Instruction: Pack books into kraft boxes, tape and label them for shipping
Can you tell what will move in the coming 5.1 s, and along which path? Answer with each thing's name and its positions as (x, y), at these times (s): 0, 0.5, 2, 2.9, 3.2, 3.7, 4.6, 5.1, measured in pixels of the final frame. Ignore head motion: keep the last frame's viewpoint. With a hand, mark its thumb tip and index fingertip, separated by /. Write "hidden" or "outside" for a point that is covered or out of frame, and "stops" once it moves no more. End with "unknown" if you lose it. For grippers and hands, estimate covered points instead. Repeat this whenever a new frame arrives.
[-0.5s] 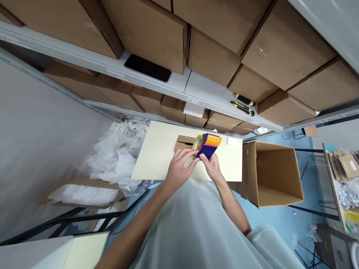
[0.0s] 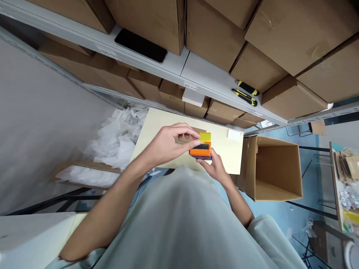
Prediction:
blue and orange tape dispenser: (201, 147) (209, 151) (183, 134) (183, 134) (185, 134) (196, 136) (217, 142) (216, 144)
left hand: (201, 139)/(200, 139) (203, 152)/(207, 156) (162, 131)/(164, 133) (183, 143)/(178, 122) (184, 142)/(180, 122) (185, 145)/(179, 124) stops
right hand: (195, 161)/(198, 152) (202, 163)/(204, 159) (180, 134)/(193, 137) (179, 134)/(192, 138) (181, 135)/(193, 138) (192, 139)/(200, 139) (214, 143)/(219, 145) (212, 145)/(212, 145)

